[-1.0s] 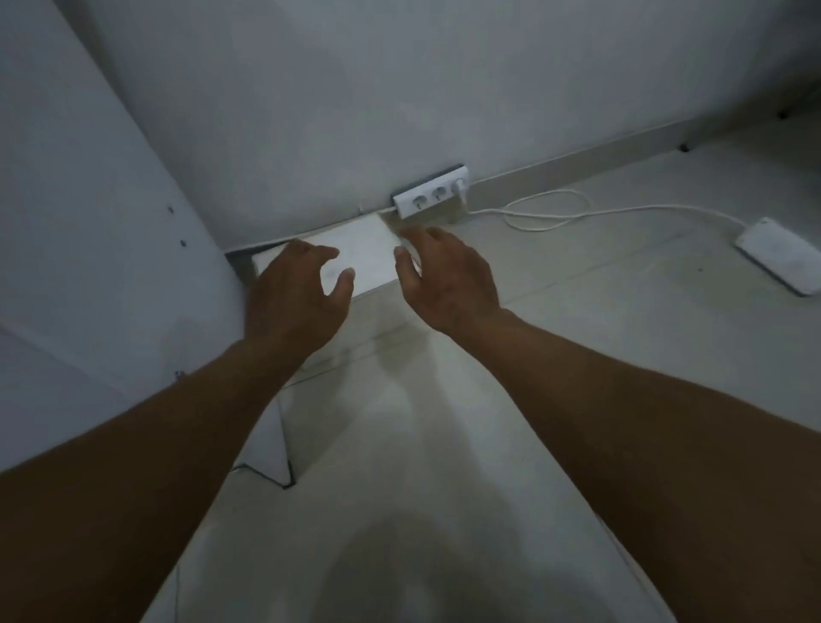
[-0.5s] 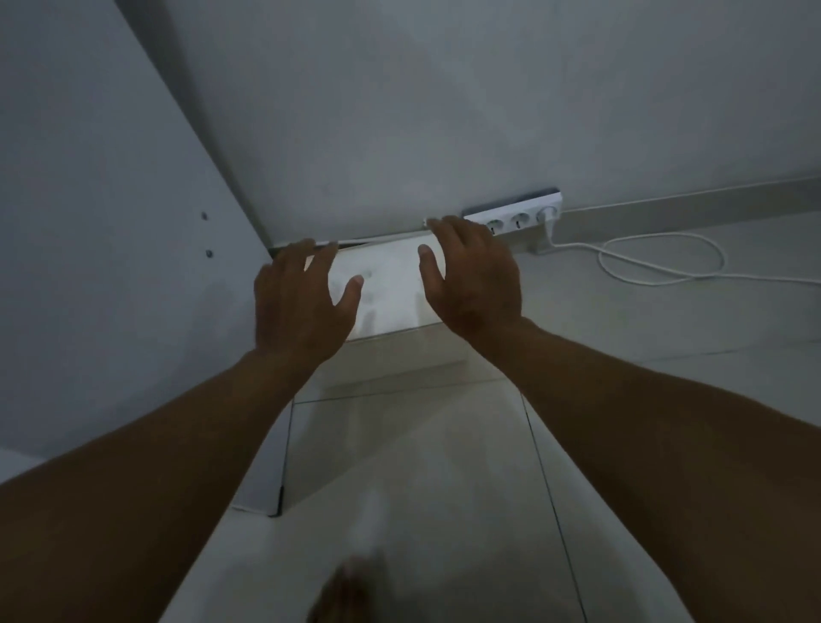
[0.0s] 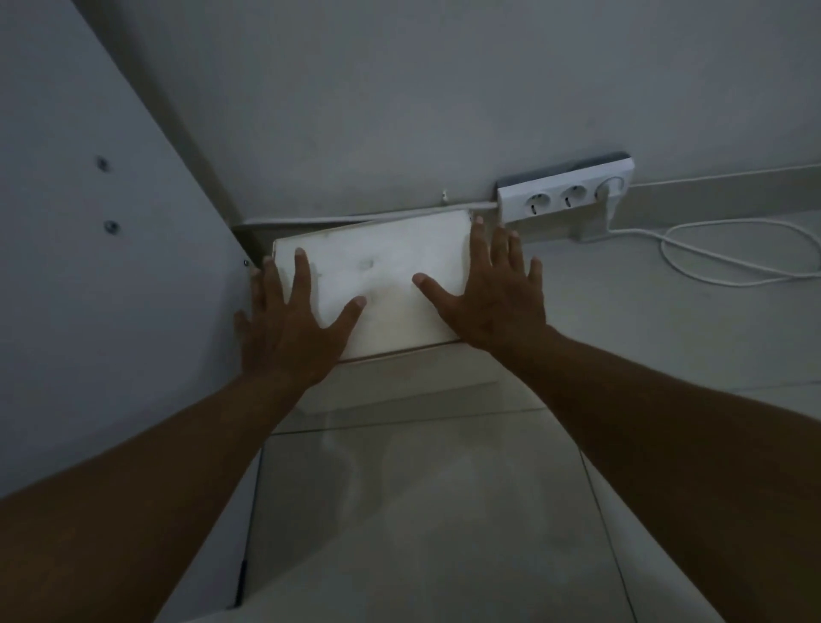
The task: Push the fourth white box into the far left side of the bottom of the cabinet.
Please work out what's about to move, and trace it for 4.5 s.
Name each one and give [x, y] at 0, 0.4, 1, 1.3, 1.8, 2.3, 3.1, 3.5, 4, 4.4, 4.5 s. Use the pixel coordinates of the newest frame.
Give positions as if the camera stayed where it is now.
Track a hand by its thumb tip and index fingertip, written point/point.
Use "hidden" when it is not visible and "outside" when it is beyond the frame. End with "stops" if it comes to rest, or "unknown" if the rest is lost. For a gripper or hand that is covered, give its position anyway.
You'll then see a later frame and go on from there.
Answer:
white cardboard box: [378, 298] [378, 296] [426, 320] [451, 357] outside hidden hidden hidden hidden hidden hidden
left hand: [359, 299]/[298, 249] [359, 302]/[298, 267] [395, 339]/[302, 275] [402, 385]/[275, 283] outside/[268, 461] unknown
right hand: [422, 274]/[484, 216] [414, 281]/[473, 236] [473, 321]/[541, 254] [513, 357]/[598, 268] outside/[769, 487] unknown

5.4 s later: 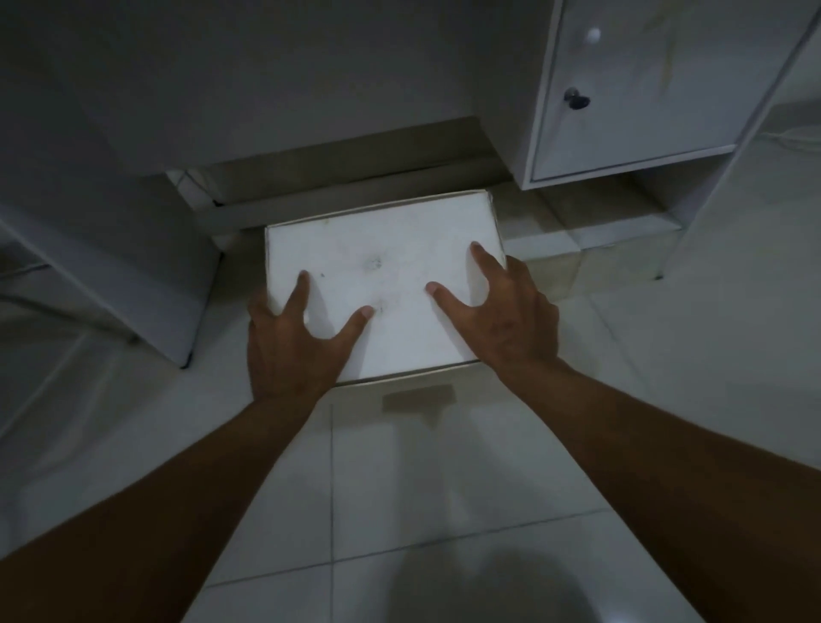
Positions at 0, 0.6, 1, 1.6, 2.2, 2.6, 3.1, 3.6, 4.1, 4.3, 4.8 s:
white cardboard box: [385, 288] [307, 345] [313, 379] [314, 382] [312, 368] [321, 368] [319, 348] [313, 311] [316, 283] [315, 277] [315, 275]
left hand: [368, 312]/[299, 272] [292, 358]/[231, 333] [298, 390]/[251, 369] [326, 438]/[309, 382] [282, 410]/[290, 380] [341, 442]/[317, 378] [315, 417]/[317, 366] [334, 355]/[313, 321] [334, 320]/[315, 289] [333, 311]/[315, 281] [332, 308]/[315, 278]
right hand: [435, 283]/[482, 242] [345, 334]/[386, 297] [343, 369]/[380, 337] [333, 342]/[348, 314] [350, 355]/[371, 321] [356, 381]/[390, 345] [366, 399]/[364, 356] [353, 355]/[382, 296] [349, 325]/[382, 267] [348, 315]/[382, 267] [351, 310]/[382, 267]

